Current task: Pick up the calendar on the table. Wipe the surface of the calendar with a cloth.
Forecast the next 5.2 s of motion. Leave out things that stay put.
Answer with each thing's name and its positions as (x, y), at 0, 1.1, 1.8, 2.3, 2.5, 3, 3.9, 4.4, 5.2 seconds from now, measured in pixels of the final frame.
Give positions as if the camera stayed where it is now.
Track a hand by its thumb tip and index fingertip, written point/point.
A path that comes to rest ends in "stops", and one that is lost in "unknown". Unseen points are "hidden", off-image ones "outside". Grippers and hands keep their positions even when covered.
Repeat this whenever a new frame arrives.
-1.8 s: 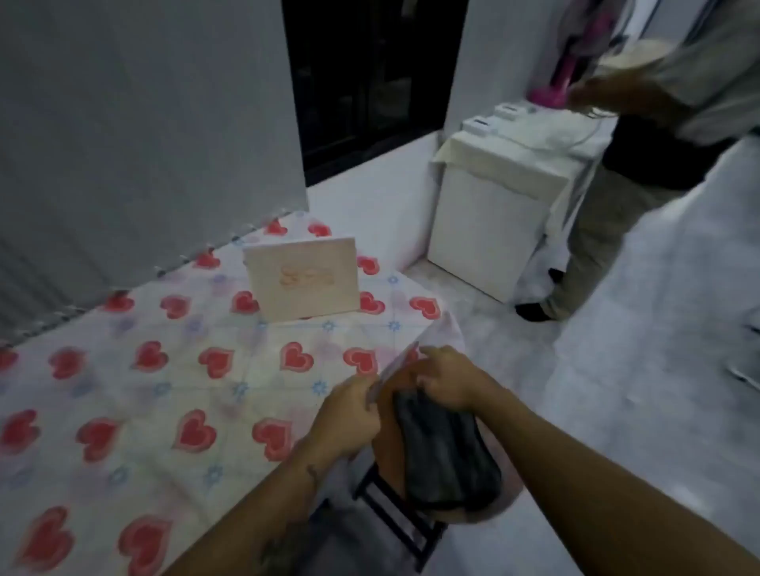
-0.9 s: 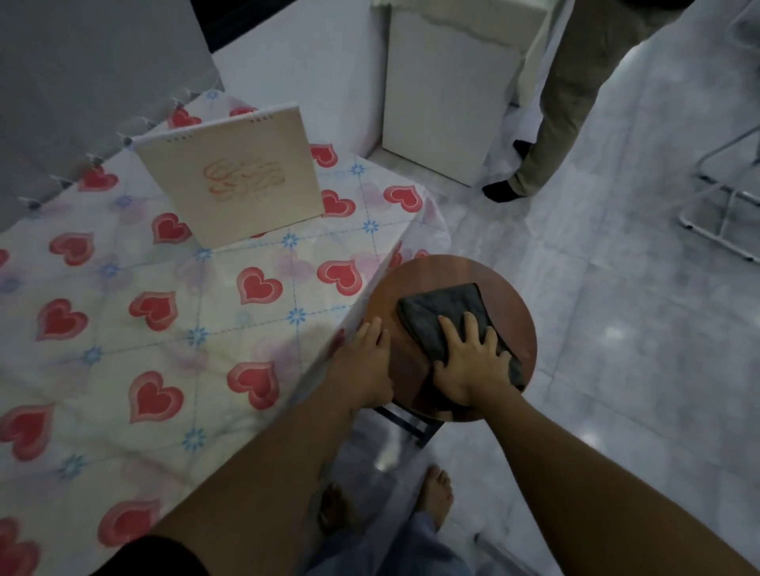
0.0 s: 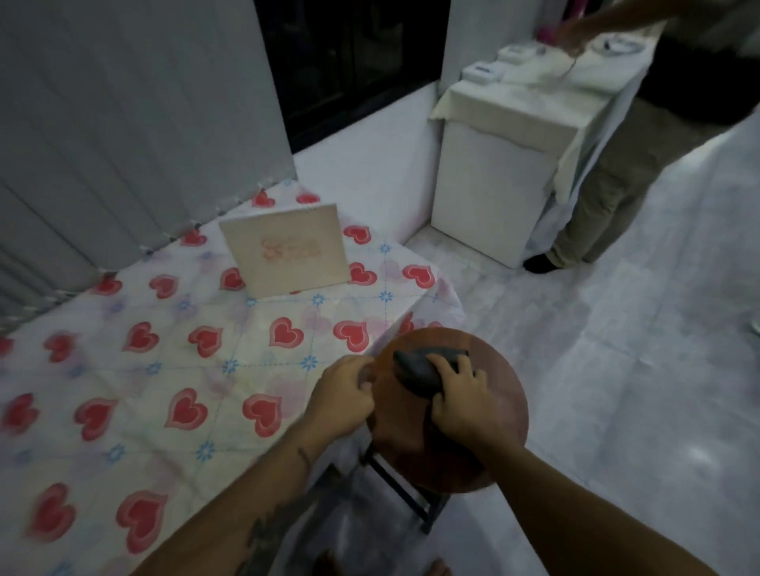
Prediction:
cream desk calendar: (289, 249) (289, 249) (268, 250) (262, 269) (253, 267) (232, 265) (124, 306) (94, 290) (102, 271)
dark gray cloth: (432, 382) (287, 221) (274, 209) (245, 205) (242, 198) (260, 221) outside outside outside
left hand: (365, 385)/(374, 362) (234, 243)/(234, 211) (214, 205)/(229, 199) (197, 221)/(198, 198) (196, 230)/(190, 198) (133, 232)/(120, 195) (20, 264)/outside outside outside
right hand: (437, 392)/(433, 352) (321, 245)/(311, 202) (308, 233)/(298, 194) (280, 229)/(268, 191) (277, 225)/(263, 184) (297, 248)/(271, 205) (132, 304)/(86, 225) (79, 364)/(51, 316) outside

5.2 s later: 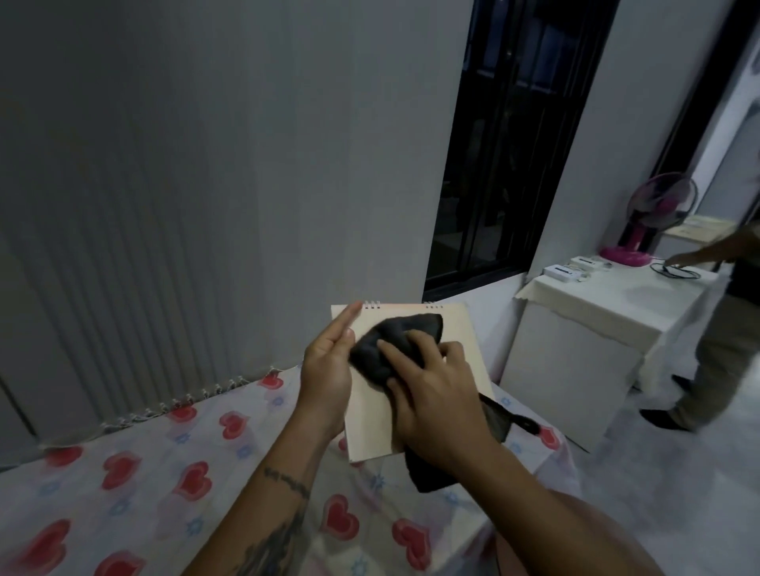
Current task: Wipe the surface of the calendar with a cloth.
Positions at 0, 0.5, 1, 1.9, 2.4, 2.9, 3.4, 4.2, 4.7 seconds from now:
cream desk calendar: (410, 378) (414, 368) (415, 387) (425, 385) (421, 391) (418, 355) (447, 372) (439, 376) (411, 341)
dark gray cloth: (412, 375) (411, 401) (445, 374) (425, 401) (447, 374) (426, 432) (434, 396) (465, 359) (455, 399)
left hand: (351, 330)/(369, 304) (346, 327)/(364, 302) (365, 342)/(383, 315) (356, 343)/(371, 315) (377, 345)/(393, 316) (354, 322)/(371, 294) (379, 334)/(395, 307) (385, 334)/(398, 306) (341, 320)/(347, 289)
right hand: (388, 381)/(383, 346) (388, 409)/(382, 371) (431, 357)/(438, 326) (401, 419)/(390, 376) (428, 355)/(429, 319) (403, 430)/(394, 401) (415, 409)/(406, 365) (444, 352)/(441, 312) (464, 419)/(427, 386)

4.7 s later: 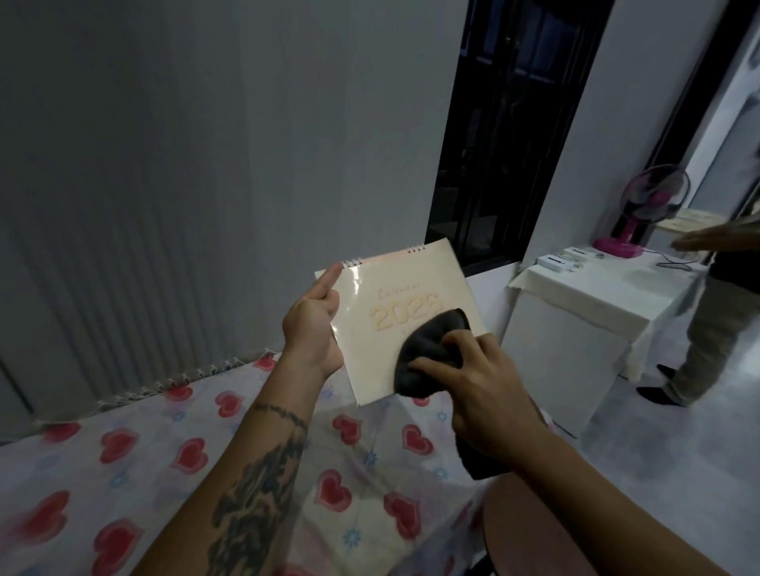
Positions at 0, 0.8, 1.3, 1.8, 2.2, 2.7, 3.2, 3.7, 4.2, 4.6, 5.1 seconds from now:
cream desk calendar: (403, 318) (394, 333) (438, 353) (426, 356) (432, 356) (432, 358) (434, 355) (416, 345) (424, 332) (423, 327) (449, 353)
dark gray cloth: (444, 373) (469, 385) (427, 358) (438, 340) (442, 338) (475, 353) (449, 343) (480, 384) (491, 388) (465, 389) (436, 368)
left hand: (335, 297)/(341, 267) (332, 304)/(342, 276) (373, 311)/(396, 288) (375, 310)/(396, 284) (376, 313)/(398, 287) (360, 314)/(380, 288) (370, 313)/(390, 285) (348, 314)/(364, 286) (355, 304)/(369, 277) (351, 308)/(361, 281) (375, 313)/(396, 288)
right hand: (453, 392)/(417, 361) (464, 387)/(447, 351) (403, 371)/(402, 333) (413, 345)/(415, 302) (416, 344)/(417, 299) (453, 352)/(454, 309) (424, 343)/(426, 299) (470, 382)/(460, 342) (483, 390)/(475, 343) (457, 400)/(441, 354) (417, 382)/(410, 341)

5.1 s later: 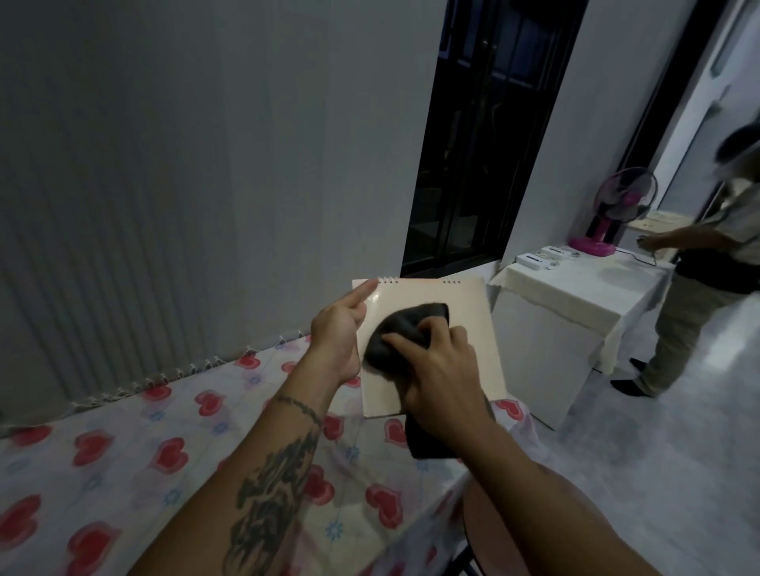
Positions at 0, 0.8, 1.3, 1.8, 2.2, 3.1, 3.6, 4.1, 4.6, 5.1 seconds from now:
cream desk calendar: (429, 344) (417, 344) (400, 313) (403, 335) (426, 325) (418, 363) (420, 363) (415, 368) (426, 375) (435, 381)
dark gray cloth: (416, 359) (415, 335) (398, 389) (466, 353) (440, 355) (436, 356) (438, 355) (438, 374) (439, 391) (426, 385)
left hand: (356, 307)/(377, 282) (354, 304)/(374, 280) (329, 279)/(347, 254) (340, 304)/(357, 281) (360, 292)/(378, 270) (372, 322)/(392, 301) (369, 326)/(391, 305) (358, 333)/(380, 312) (361, 346)/(373, 322) (369, 345)/(385, 322)
right hand: (398, 373)/(391, 333) (393, 335)/(392, 298) (388, 406)/(369, 370) (456, 349)/(452, 315) (423, 360)/(418, 324) (419, 350)/(418, 317) (422, 346)/(425, 314) (422, 369)/(419, 336) (425, 387)/(416, 356) (409, 379)/(403, 347)

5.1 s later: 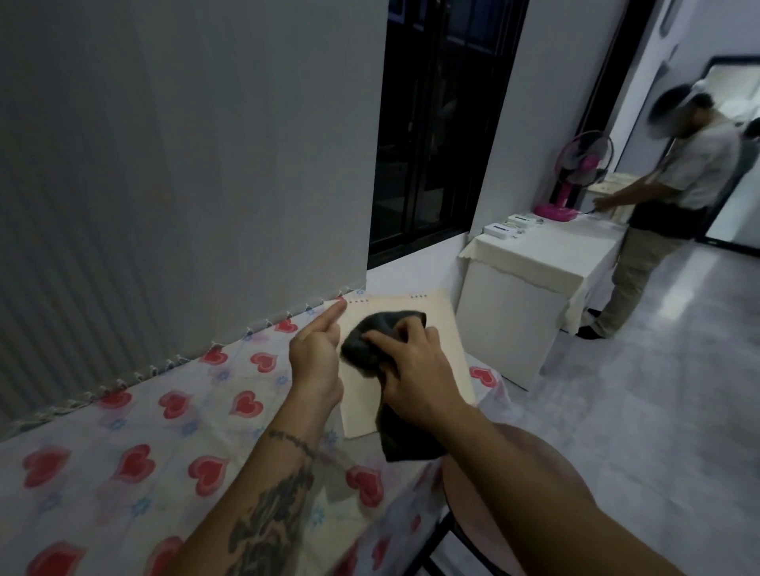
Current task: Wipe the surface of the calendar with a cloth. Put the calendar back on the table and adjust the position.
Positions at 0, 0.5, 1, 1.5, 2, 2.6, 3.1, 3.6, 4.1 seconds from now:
cream desk calendar: (401, 361) (405, 365) (411, 387) (411, 392) (314, 430) (296, 448) stops
dark gray cloth: (394, 366) (399, 373) (439, 403) (437, 401) (395, 418) (378, 448) (379, 439) (404, 434) (502, 475)
left hand: (333, 330)/(348, 305) (337, 333)/(354, 306) (354, 351)/(376, 332) (361, 372)/(379, 348) (257, 414)/(271, 389) (245, 439)/(246, 426) (354, 389)/(354, 382) (391, 392)/(400, 370) (485, 427)/(496, 419)
right hand: (376, 361)/(368, 329) (380, 370)/(373, 336) (427, 392)/(423, 358) (427, 388)/(420, 360) (382, 392)/(376, 369) (364, 422)/(364, 399) (368, 415)/(367, 389) (420, 417)/(424, 379) (528, 454)/(515, 443)

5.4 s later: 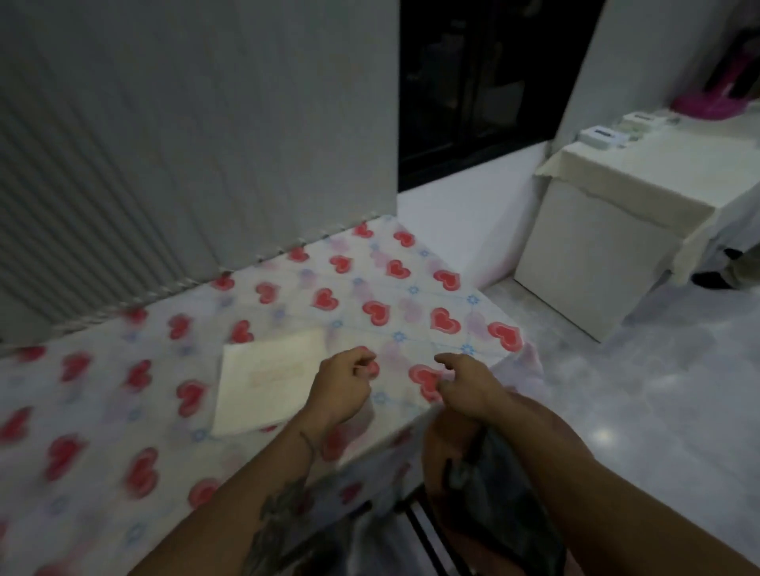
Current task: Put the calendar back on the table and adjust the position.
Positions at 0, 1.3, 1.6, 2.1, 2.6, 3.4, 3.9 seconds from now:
cream desk calendar: (272, 381) (269, 376) (246, 324) (227, 312) (226, 315) (228, 254) (228, 252)
left hand: (358, 370)/(374, 357) (215, 350)/(216, 331) (186, 303)/(176, 281) (161, 292)/(160, 284) (163, 298)/(167, 291) (172, 250)/(180, 236) (169, 256)/(170, 232)
right hand: (437, 383)/(437, 360) (300, 344)/(314, 325) (281, 288)/(292, 268) (276, 264)/(272, 274) (274, 267)/(262, 266) (262, 213)/(249, 211) (264, 211)/(270, 203)

